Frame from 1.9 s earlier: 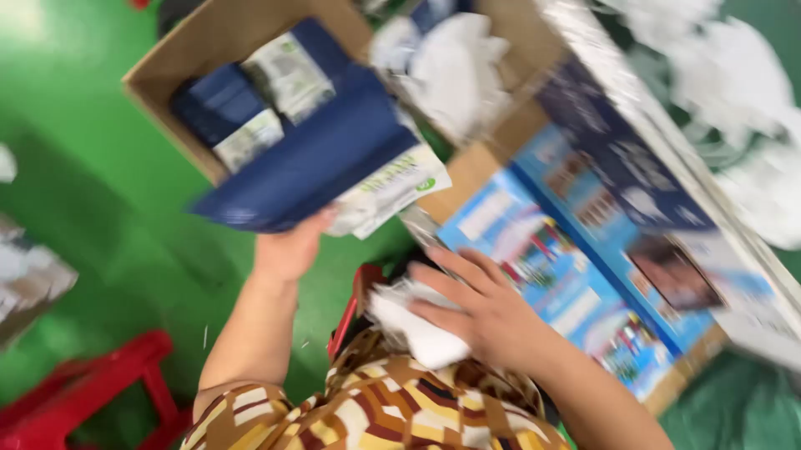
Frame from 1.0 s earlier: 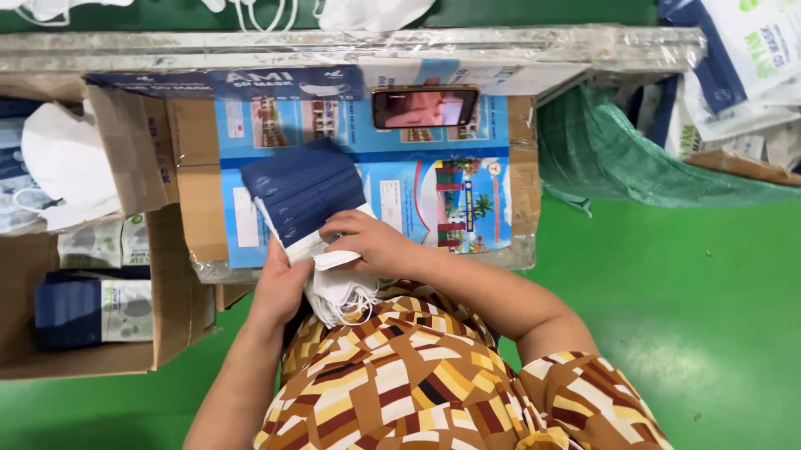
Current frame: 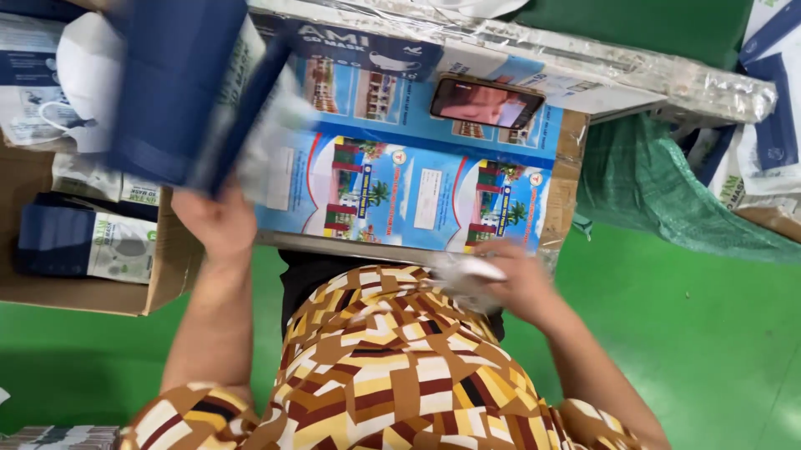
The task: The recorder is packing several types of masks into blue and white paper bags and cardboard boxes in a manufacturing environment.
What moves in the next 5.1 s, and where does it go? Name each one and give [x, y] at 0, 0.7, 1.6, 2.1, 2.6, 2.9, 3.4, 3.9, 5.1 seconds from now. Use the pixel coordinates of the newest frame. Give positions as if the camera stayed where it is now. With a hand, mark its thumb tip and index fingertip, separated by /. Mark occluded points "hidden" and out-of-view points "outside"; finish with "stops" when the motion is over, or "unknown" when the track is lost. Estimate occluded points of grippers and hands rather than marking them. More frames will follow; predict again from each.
stack of blue and white mask bags: [206, 100] [307, 127] [289, 116] stops
bunch of white masks: [466, 278] [496, 202] [432, 174] [418, 178] hidden hidden hidden hidden hidden
blue and white mask bag: hidden hidden [375, 155] [403, 222] [435, 229] [449, 220] outside outside hidden
bunch of white masks: [508, 11] [508, 11] [508, 11] [508, 11] [508, 11] [508, 11] outside outside [448, 199]
left hand: [228, 156]/[216, 141] [306, 182]/[304, 137] [398, 190]/[388, 189] [390, 159]/[387, 163] [425, 190]/[423, 184] [434, 184]/[429, 177] [657, 39]/outside outside [420, 210]/[437, 142]
right hand: [477, 288]/[472, 270] [506, 205]/[505, 197] [423, 168]/[430, 158] [419, 207]/[409, 192] [426, 214]/[435, 181] [442, 206]/[439, 198] [571, 202]/[555, 181] [592, 190]/[595, 168] [431, 209]/[441, 183]

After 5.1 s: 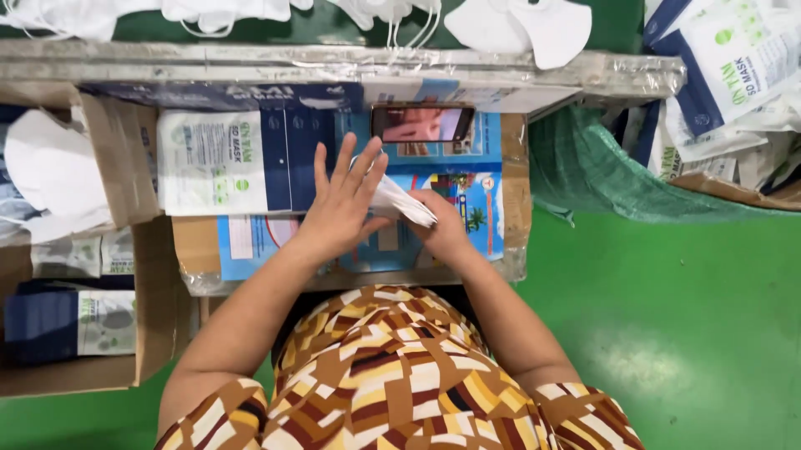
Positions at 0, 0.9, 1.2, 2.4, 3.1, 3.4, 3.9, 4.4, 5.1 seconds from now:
bunch of white masks: [400, 200] [402, 210] [596, 298] [425, 190] [456, 172] [422, 236] [386, 218] [400, 180] hidden
blue and white mask bag: hidden hidden hidden [273, 202] [315, 199] [317, 193] [327, 202] [333, 187] [369, 217]
left hand: [386, 217]/[384, 149] [375, 217]/[399, 178] [277, 156]/[267, 136] [362, 197]/[346, 168] [370, 220]/[367, 200] [371, 204]/[364, 204] [388, 223]/[380, 206] [380, 197]/[373, 191] [393, 206]/[391, 201]
right hand: [401, 215]/[404, 188] [395, 220]/[385, 200] [473, 234]/[457, 217] [438, 188]/[433, 169] [470, 177]/[462, 156] [436, 239]/[432, 218] [387, 217]/[386, 208] [392, 201]/[391, 183] [382, 242]/[377, 227]

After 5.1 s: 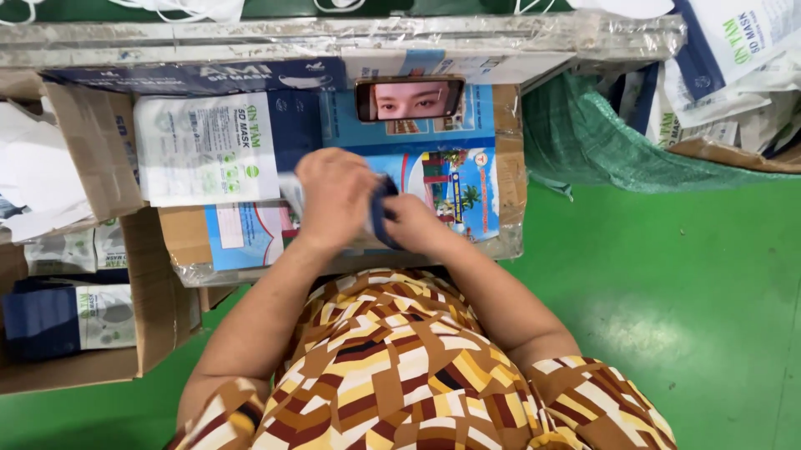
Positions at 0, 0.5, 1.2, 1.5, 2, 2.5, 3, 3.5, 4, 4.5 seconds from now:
blue and white mask bag: [357, 210] [386, 217] outside outside outside hidden hidden hidden hidden hidden
bunch of white masks: outside outside outside outside [417, 92] [402, 158] [409, 180] [359, 176] [388, 208] [420, 221]
few loose white masks: [623, 6] [623, 6] outside outside [457, 60] hidden hidden hidden hidden hidden
left hand: [381, 197]/[379, 192] [377, 197]/[378, 186] [534, 4]/outside outside [393, 96]/[408, 69] [368, 167]/[389, 157] [385, 202]/[396, 178] [351, 180]/[341, 168] [367, 214]/[369, 157] [291, 158]/[286, 142]
right hand: [374, 234]/[368, 219] [395, 198]/[393, 192] [594, 15]/outside outside [452, 99]/[490, 22] [417, 164]/[423, 134] [396, 221]/[440, 144] [470, 163]/[468, 163] [380, 226]/[388, 176] [411, 219]/[413, 195]

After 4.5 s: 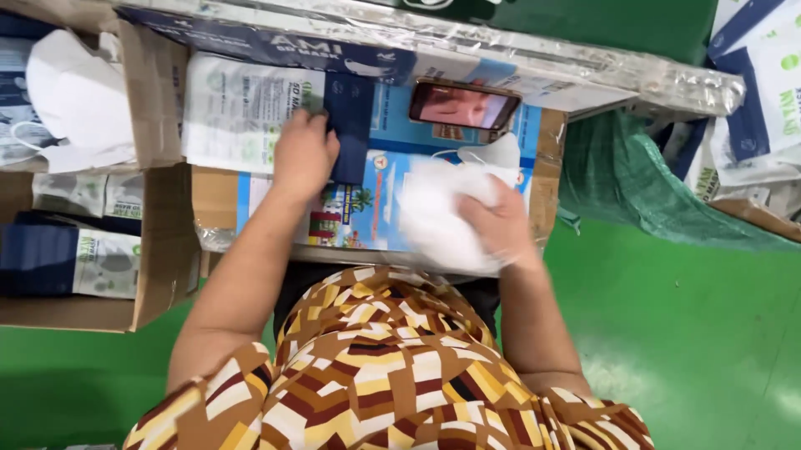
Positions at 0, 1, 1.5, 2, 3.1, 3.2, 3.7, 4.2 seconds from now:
bunch of white masks: [448, 215] [412, 170] [405, 174] hidden hidden hidden hidden hidden
single white mask: [497, 157] [497, 157] [497, 157] [497, 157] outside [42, 109] [60, 119] [60, 119]
blue and white mask bag: hidden [341, 148] [365, 188] [403, 220] hidden hidden hidden hidden
left hand: [329, 132]/[326, 116] [389, 173]/[379, 173] [385, 154]/[382, 143] [422, 182]/[417, 175] [66, 143]/[61, 138] [70, 138]/[45, 126] [305, 188]/[298, 167] [323, 200]/[319, 181]
right hand: [441, 211]/[446, 188] [398, 188]/[398, 165] [404, 202]/[394, 187] [427, 193]/[425, 181] [636, 134]/[626, 130] [640, 96]/[632, 94] outside [547, 10]/outside

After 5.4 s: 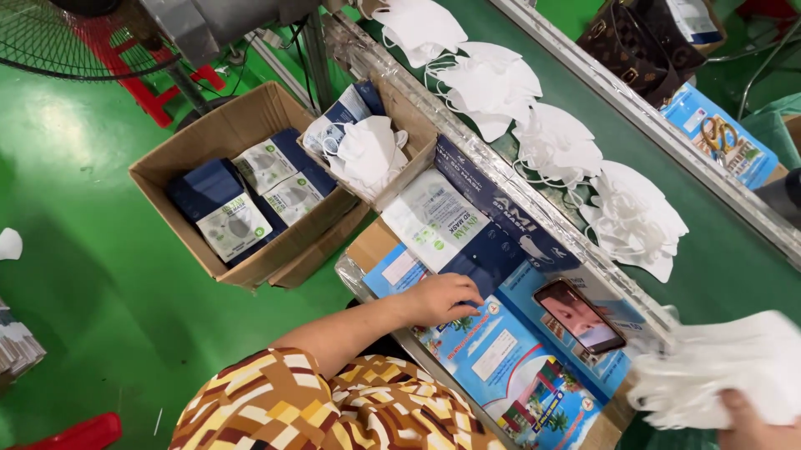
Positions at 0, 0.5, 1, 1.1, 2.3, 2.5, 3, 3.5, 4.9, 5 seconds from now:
bunch of white masks: [726, 373] [604, 366] [624, 393] [632, 397] [553, 301] [551, 312] [538, 283] [552, 279] [500, 323] [501, 320]
single white mask: hidden hidden hidden hidden hidden [477, 228] [367, 137] stops
left hand: [473, 315]/[478, 306] [480, 321]/[483, 311] [452, 304]/[464, 301] [456, 292]/[463, 286] [492, 261]/[495, 253] [459, 222]/[458, 216] [473, 257]/[493, 257] [494, 290]/[483, 232] [481, 318]/[509, 299] [482, 321]/[513, 293]
right hand: [713, 396]/[729, 372] [605, 379]/[609, 357] [587, 377]/[594, 358] [590, 376]/[599, 356] [525, 325]/[544, 313] [526, 332]/[549, 316] [521, 297]/[530, 284] [510, 308]/[548, 298] [489, 329]/[527, 303] [488, 328]/[521, 303]

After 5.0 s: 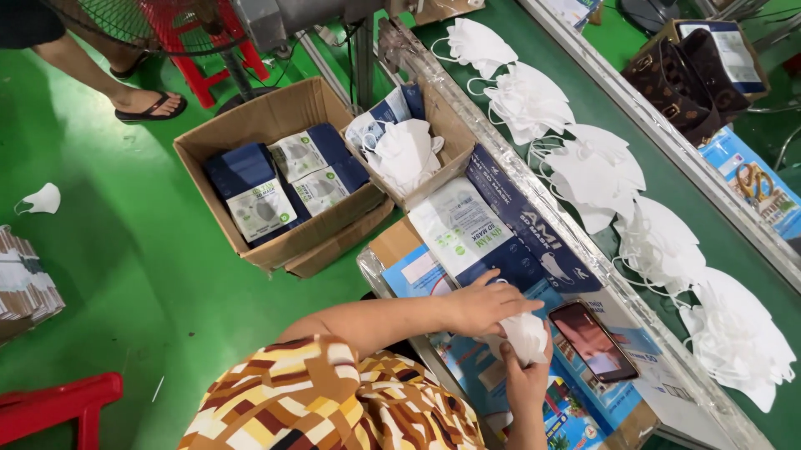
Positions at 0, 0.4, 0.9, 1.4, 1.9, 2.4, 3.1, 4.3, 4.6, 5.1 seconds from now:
bunch of white masks: [524, 336] [522, 337] [531, 342] [527, 351] [517, 322] [523, 307] [522, 323] [525, 337] [503, 315] [515, 339]
blue and white mask bag: hidden hidden hidden hidden hidden hidden hidden [487, 213] [519, 248] [497, 320]
left hand: [500, 334]/[536, 311] [500, 336]/[536, 307] [503, 339]/[544, 311] [505, 337]/[545, 322] [493, 330]/[547, 294] [525, 272]/[530, 269] [486, 334]/[542, 300] [502, 251]/[490, 246] [510, 298]/[506, 292] [545, 317]/[545, 301]
right hand: [505, 342]/[541, 322] [503, 344]/[534, 322] [513, 346]/[527, 331] [505, 352]/[524, 335] [500, 333]/[531, 315] [502, 337]/[522, 322] [496, 336]/[551, 316] [524, 369]/[529, 344] [510, 329]/[526, 316] [494, 349]/[500, 338]

